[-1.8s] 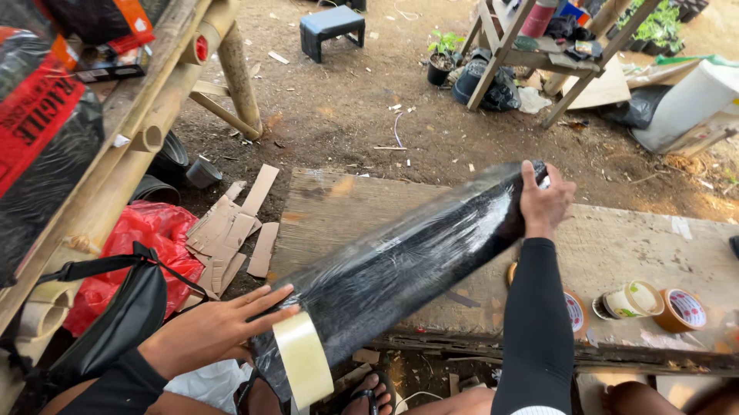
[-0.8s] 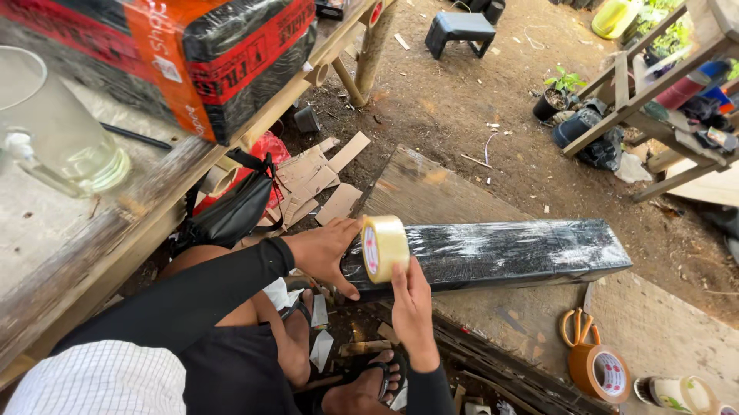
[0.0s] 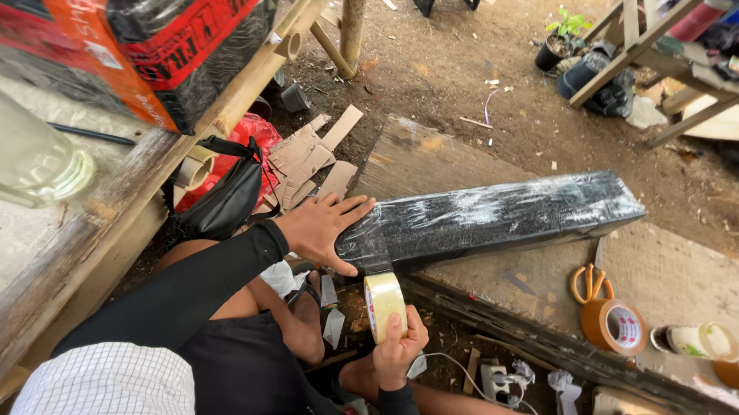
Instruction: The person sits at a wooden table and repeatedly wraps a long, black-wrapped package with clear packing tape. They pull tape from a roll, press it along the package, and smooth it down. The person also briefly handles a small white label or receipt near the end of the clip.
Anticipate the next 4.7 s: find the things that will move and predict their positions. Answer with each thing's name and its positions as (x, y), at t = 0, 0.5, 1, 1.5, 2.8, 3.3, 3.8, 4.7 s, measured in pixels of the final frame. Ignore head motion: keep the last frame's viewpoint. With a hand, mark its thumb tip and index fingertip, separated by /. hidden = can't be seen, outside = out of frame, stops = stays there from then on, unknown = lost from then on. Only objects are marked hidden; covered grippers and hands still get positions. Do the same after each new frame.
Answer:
long black-wrapped package: (487, 221) (469, 220) (473, 220) (468, 187) (460, 180) (458, 190) stops
clear packing tape roll: (385, 307) (368, 305) (381, 271) (366, 200) (375, 274) (379, 291) (387, 296) (388, 296)
small dark cutter blade: (521, 284) (521, 284) (521, 284) (521, 284) (521, 284) (521, 284) (517, 280) (417, 239)
left hand: (348, 276)/(367, 202) (321, 294)/(384, 276) (329, 279)/(394, 234) (336, 261)/(365, 179) (411, 202)/(377, 161) (396, 300)/(373, 238) (399, 308)/(379, 257) (403, 307)/(391, 272)
right hand: (397, 312)/(390, 320) (407, 285)/(383, 274) (424, 271)/(398, 277) (371, 187)/(359, 195) (388, 266)/(377, 280) (409, 271)/(384, 274) (525, 286)/(528, 279) (427, 244)/(427, 237)

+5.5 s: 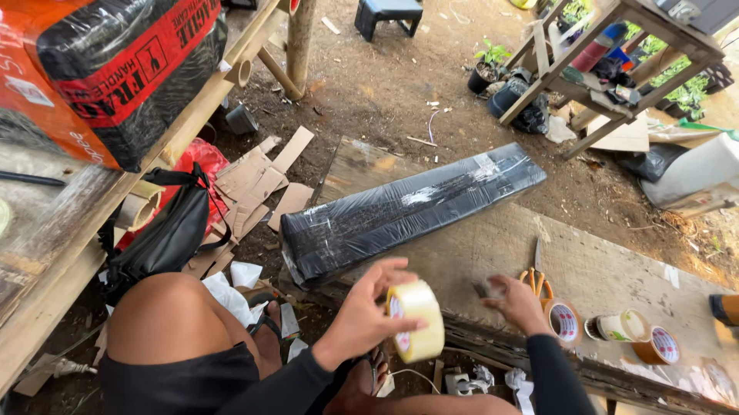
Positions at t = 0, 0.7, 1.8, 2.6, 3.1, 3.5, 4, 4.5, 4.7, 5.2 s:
long black-wrapped package: (410, 212) (410, 212) (433, 204) (413, 194) (404, 189) (405, 190) (402, 189) (398, 179) (388, 170) (380, 160)
clear packing tape roll: (415, 319) (422, 257) (427, 263) (391, 201) (400, 224) (407, 259) (395, 262) (393, 221) (378, 196) (380, 215)
left hand: (420, 327)/(405, 265) (382, 163)/(362, 149) (361, 265)/(376, 187) (351, 260)/(342, 172) (359, 268)/(367, 176) (349, 263)/(373, 184) (355, 259)/(384, 182) (355, 216)/(362, 136) (349, 210)/(343, 135) (344, 235)/(350, 150)
right hand: (479, 301)/(487, 277) (419, 239)/(409, 240) (423, 261)/(414, 276) (388, 194)/(374, 195) (416, 231)/(399, 220) (411, 258)/(399, 268) (393, 255)/(385, 266) (382, 213)/(371, 210) (373, 182)/(360, 182) (391, 200)/(379, 211)

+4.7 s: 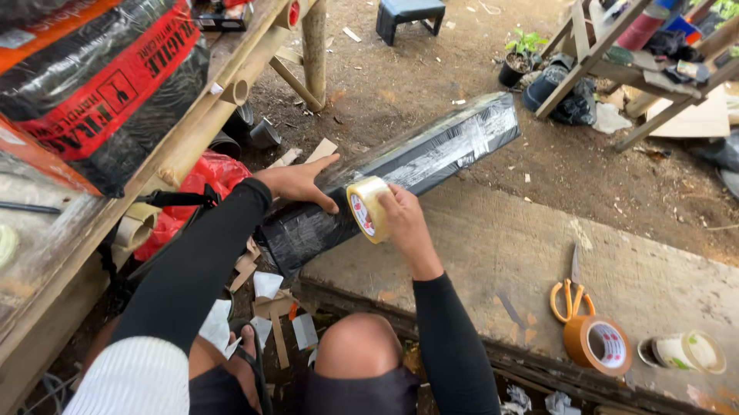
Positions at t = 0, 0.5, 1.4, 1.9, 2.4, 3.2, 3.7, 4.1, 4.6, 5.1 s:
long black-wrapped package: (390, 179) (382, 169) (383, 172) (381, 182) (435, 236) (429, 204) (424, 191) (418, 173) (416, 185) (419, 187)
clear packing tape roll: (371, 209) (374, 229) (378, 243) (378, 243) (378, 243) (387, 227) (374, 207) (370, 158) (381, 198) (391, 236)
left hand: (351, 222)/(346, 145) (351, 248)/(354, 160) (326, 252)/(370, 203) (328, 259)/(376, 213) (355, 296)/(410, 256) (347, 235)/(381, 179) (343, 246)/(367, 151) (356, 229)/(362, 133) (376, 239)/(363, 149) (375, 239)/(378, 162)
right hand: (378, 192)/(366, 192) (398, 210)/(388, 221) (500, 133)/(498, 150) (530, 98)/(514, 110) (614, 160)/(605, 175) (397, 228)/(379, 232) (391, 195)/(383, 198) (391, 126)/(375, 133) (387, 174)/(378, 176) (405, 214)/(398, 227)

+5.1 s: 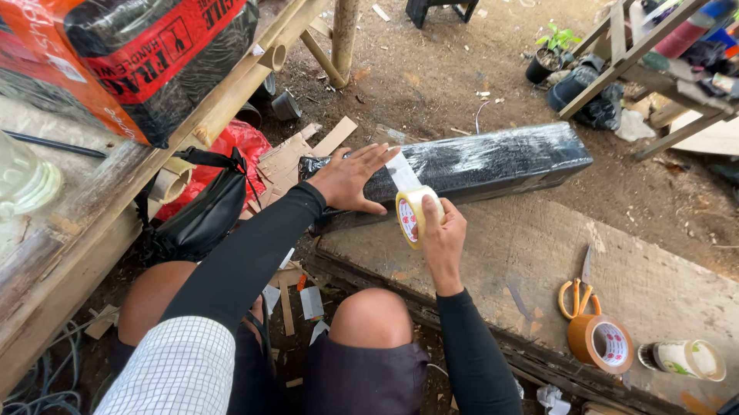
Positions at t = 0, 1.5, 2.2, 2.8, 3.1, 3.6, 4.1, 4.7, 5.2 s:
long black-wrapped package: (446, 172) (441, 170) (428, 179) (428, 179) (428, 179) (428, 179) (434, 180) (450, 176) (424, 196)
clear packing tape roll: (418, 216) (409, 255) (414, 261) (414, 261) (414, 261) (416, 262) (417, 267) (348, 194) (323, 185)
small dark cutter blade: (518, 300) (518, 300) (518, 300) (518, 300) (445, 293) (418, 221) (447, 254) stops
left hand: (395, 219)/(407, 143) (383, 213)/(425, 206) (423, 268)/(416, 232) (428, 268)/(415, 239) (429, 268)/(416, 242) (432, 267)/(419, 241) (428, 265)/(416, 241) (326, 189)/(345, 157) (306, 174)/(297, 154)
right hand: (429, 197)/(418, 209) (415, 252)/(411, 255) (485, 275)/(483, 271) (466, 257)/(470, 245) (448, 303)/(454, 296) (436, 229)/(430, 224) (409, 227)/(407, 173) (404, 217)/(403, 169) (559, 135)/(579, 144)

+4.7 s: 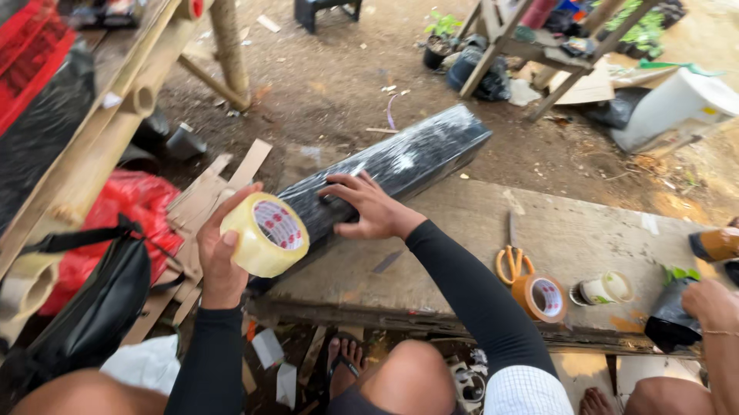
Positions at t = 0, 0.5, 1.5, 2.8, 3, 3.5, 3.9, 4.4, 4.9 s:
long black-wrapped package: (369, 184) (355, 204) (379, 219) (379, 219) (379, 219) (384, 217) (380, 216) (375, 220) (387, 219)
clear packing tape roll: (266, 234) (245, 220) (412, 282) (420, 219) (420, 218) (422, 253) (408, 273) stops
left hand: (238, 237)/(254, 193) (213, 222)/(200, 201) (402, 235)/(405, 234) (411, 152)/(394, 171) (428, 151)/(409, 168) (427, 174)/(383, 169) (429, 203)/(389, 165) (431, 216)/(394, 179) (273, 232)/(228, 205)
right hand: (336, 236)/(323, 187) (460, 120)/(479, 123) (383, 295)/(396, 271) (419, 211)/(408, 212) (425, 217)/(409, 213) (424, 251)/(412, 260) (415, 277)/(400, 275) (438, 287)/(427, 267) (518, 223)/(524, 221)

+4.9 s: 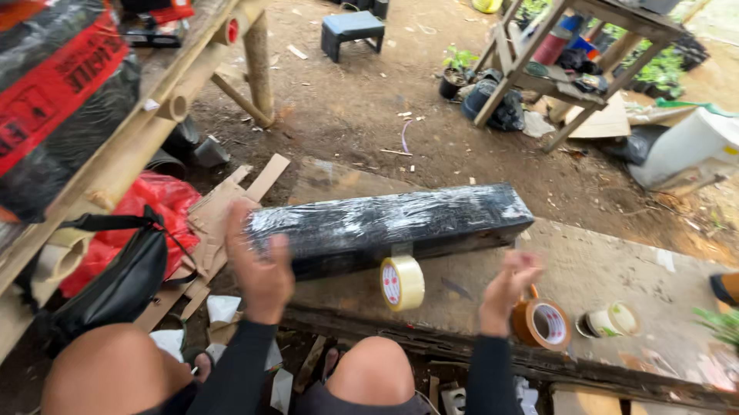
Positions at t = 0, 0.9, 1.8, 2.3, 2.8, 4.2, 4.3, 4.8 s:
long black-wrapped package: (387, 228) (370, 249) (374, 204) (372, 205) (366, 210) (368, 225) stops
clear packing tape roll: (402, 282) (402, 282) (392, 191) (397, 254) (389, 267) (385, 211) (387, 210) (391, 286)
left hand: (278, 232)/(241, 204) (262, 238)/(234, 229) (367, 244)/(363, 170) (367, 245)/(360, 170) (429, 213)/(400, 174) (349, 273)/(326, 182) (355, 274)/(355, 192) (355, 268)/(357, 197)
right hand: (520, 245)/(528, 245) (520, 220)/(519, 227) (407, 191)/(399, 204) (418, 248)/(402, 258) (456, 248)/(453, 247) (394, 224)/(386, 219) (399, 228)/(391, 218) (408, 287)/(401, 290)

